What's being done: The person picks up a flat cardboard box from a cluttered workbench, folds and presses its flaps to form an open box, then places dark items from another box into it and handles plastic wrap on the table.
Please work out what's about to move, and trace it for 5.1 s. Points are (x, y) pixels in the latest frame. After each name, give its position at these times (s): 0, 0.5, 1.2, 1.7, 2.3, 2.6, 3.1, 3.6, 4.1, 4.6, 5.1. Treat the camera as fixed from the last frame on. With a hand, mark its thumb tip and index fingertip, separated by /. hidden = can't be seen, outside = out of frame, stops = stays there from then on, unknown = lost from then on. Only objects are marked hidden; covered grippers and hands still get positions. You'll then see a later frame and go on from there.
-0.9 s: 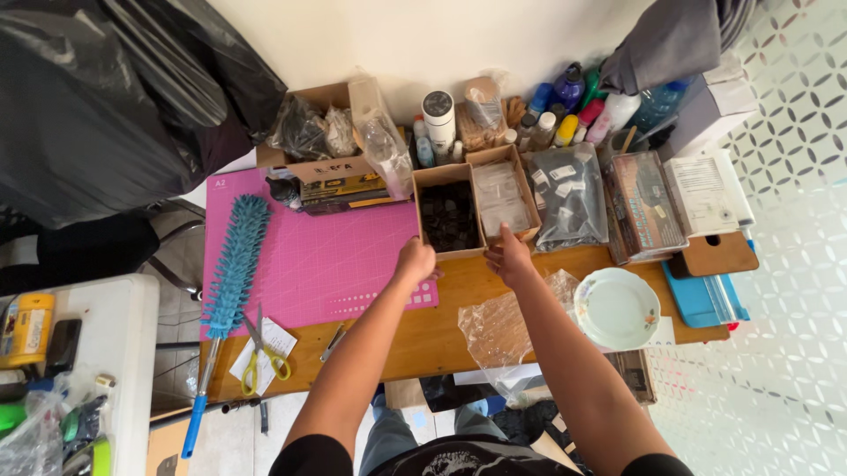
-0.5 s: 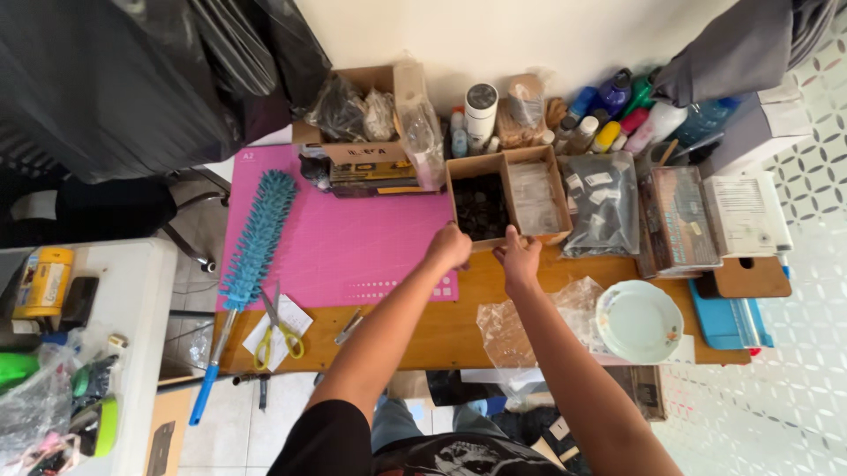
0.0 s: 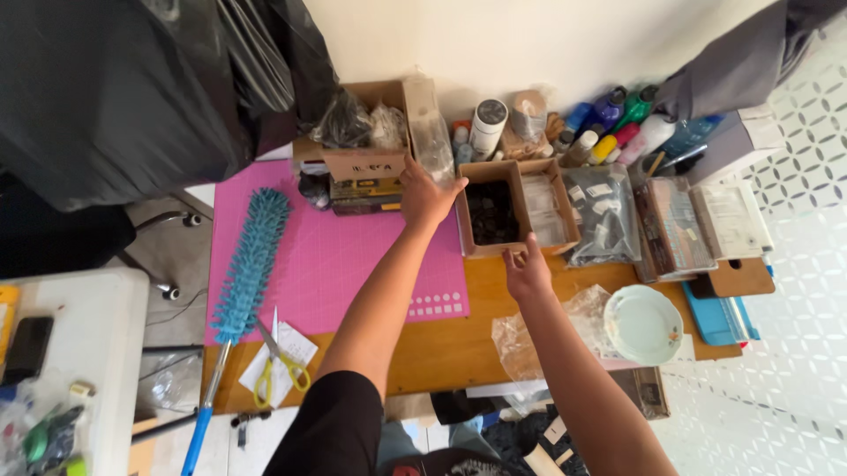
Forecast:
open cardboard box of dark items: (492, 209) (490, 196) (489, 195) (489, 195) (425, 275) (411, 239) (432, 237) (431, 236) stops
long beige package in clear plastic wrap: (427, 128) (424, 143) (425, 136) (423, 140) stops
left hand: (470, 176)/(402, 144) (451, 194)/(419, 174) (452, 186)/(420, 163) (456, 190)/(404, 166) (391, 252)/(391, 241) (383, 196)/(367, 184) (414, 229)/(386, 236) (428, 256)/(398, 234) (415, 243)/(381, 221) (441, 171)/(415, 163) (405, 234)/(388, 229)
right hand: (537, 218)/(527, 226) (532, 209)/(514, 221) (487, 316)/(486, 309) (574, 348)/(573, 340) (580, 336)/(577, 327) (520, 316)/(519, 308) (503, 351)/(501, 344) (544, 220)/(526, 227) (482, 227)/(470, 232) (499, 232)/(488, 237) (507, 236)/(501, 242)

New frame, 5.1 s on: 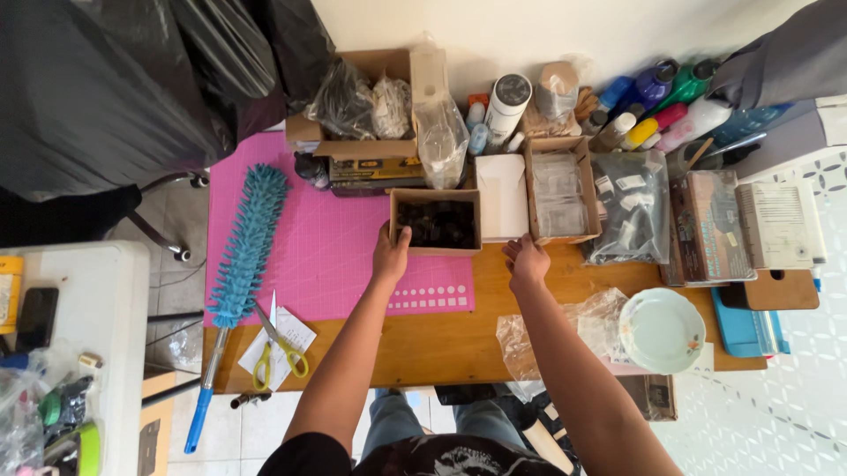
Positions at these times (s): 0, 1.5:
left hand: (414, 217)/(396, 207) (366, 352)/(354, 344)
right hand: (525, 222)/(518, 226) (543, 343)/(547, 343)

